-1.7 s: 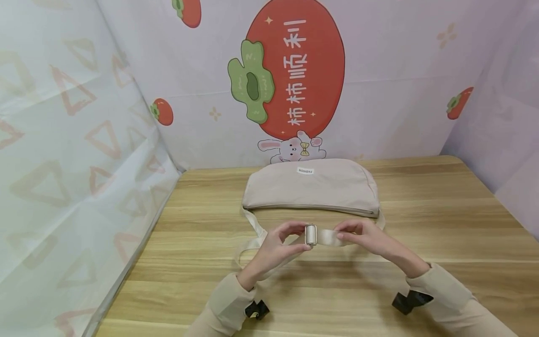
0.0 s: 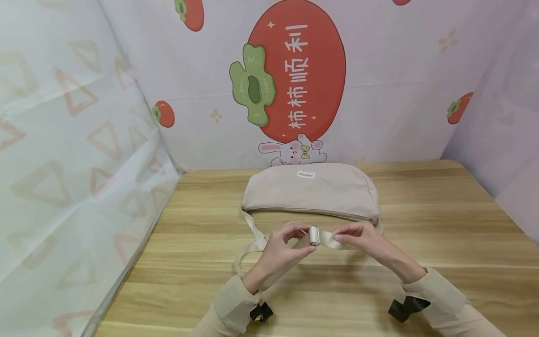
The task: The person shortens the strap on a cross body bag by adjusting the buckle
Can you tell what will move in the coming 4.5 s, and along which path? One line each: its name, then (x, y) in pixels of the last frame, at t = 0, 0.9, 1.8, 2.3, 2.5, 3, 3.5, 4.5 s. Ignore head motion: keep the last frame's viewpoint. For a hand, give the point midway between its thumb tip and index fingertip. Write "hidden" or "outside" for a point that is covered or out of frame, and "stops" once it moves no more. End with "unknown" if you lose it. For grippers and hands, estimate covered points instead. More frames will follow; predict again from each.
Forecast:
left hand: (314, 239) (322, 247) (319, 243) (309, 242) (305, 242) (292, 242) (297, 243) (324, 246)

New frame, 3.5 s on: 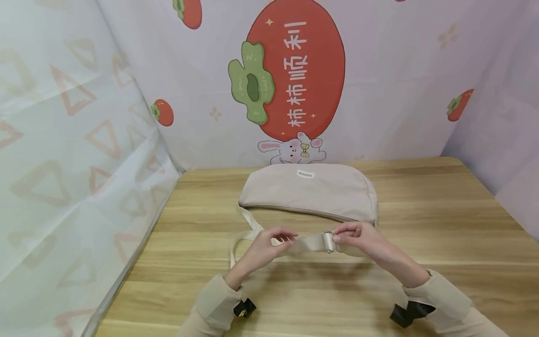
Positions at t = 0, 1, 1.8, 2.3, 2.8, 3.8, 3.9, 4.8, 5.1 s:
left hand: (296, 241) (323, 244) (320, 244) (314, 239) (313, 233) (315, 235) (317, 236) (319, 228) (315, 224)

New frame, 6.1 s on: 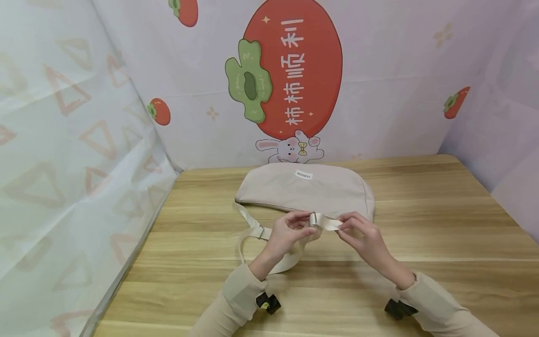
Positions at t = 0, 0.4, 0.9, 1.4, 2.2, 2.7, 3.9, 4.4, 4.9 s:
right hand: (340, 233) (334, 231) (328, 234) (330, 235) (330, 234) (339, 239) (331, 233) (334, 239) (338, 232)

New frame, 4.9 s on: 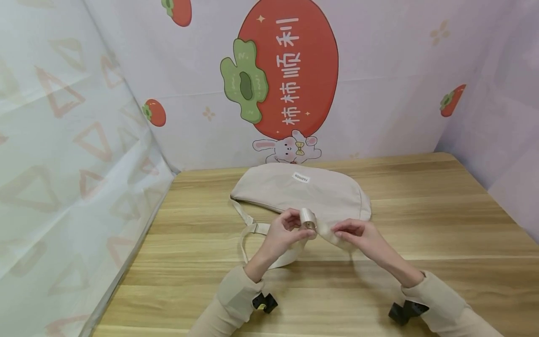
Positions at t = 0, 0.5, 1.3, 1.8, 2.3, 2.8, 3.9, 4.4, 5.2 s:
left hand: (312, 226) (323, 232) (326, 234) (328, 238) (335, 241) (335, 243) (312, 240) (287, 241) (269, 239)
right hand: (336, 233) (333, 230) (334, 234) (340, 239) (338, 237) (337, 236) (343, 236) stops

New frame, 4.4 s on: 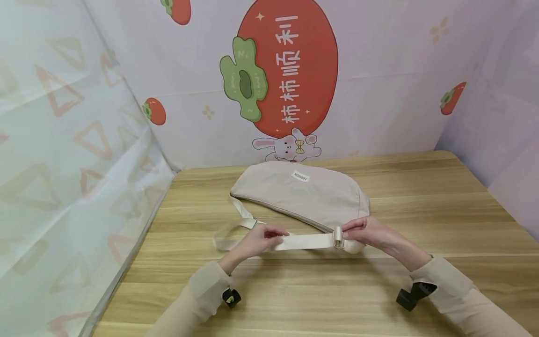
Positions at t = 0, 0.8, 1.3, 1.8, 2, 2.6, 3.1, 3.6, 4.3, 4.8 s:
left hand: (286, 239) (268, 237) (299, 236) (328, 242) (332, 242) (338, 245) (333, 244) (330, 239) (334, 241) (339, 243)
right hand: (342, 235) (344, 237) (341, 237) (340, 235) (339, 235) (339, 235) (347, 232) (353, 234) (347, 234) (344, 233)

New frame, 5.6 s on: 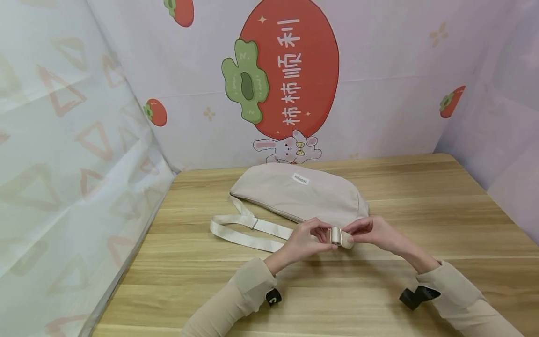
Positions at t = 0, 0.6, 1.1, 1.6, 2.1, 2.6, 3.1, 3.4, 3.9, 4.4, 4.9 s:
left hand: (335, 240) (333, 239) (338, 243) (341, 243) (340, 243) (339, 243) (342, 240) (343, 238) (339, 235) (327, 235) (310, 236)
right hand: (347, 237) (352, 244) (351, 237) (347, 232) (345, 234) (346, 237) (348, 232) (348, 228) (347, 228) (352, 228) (360, 228)

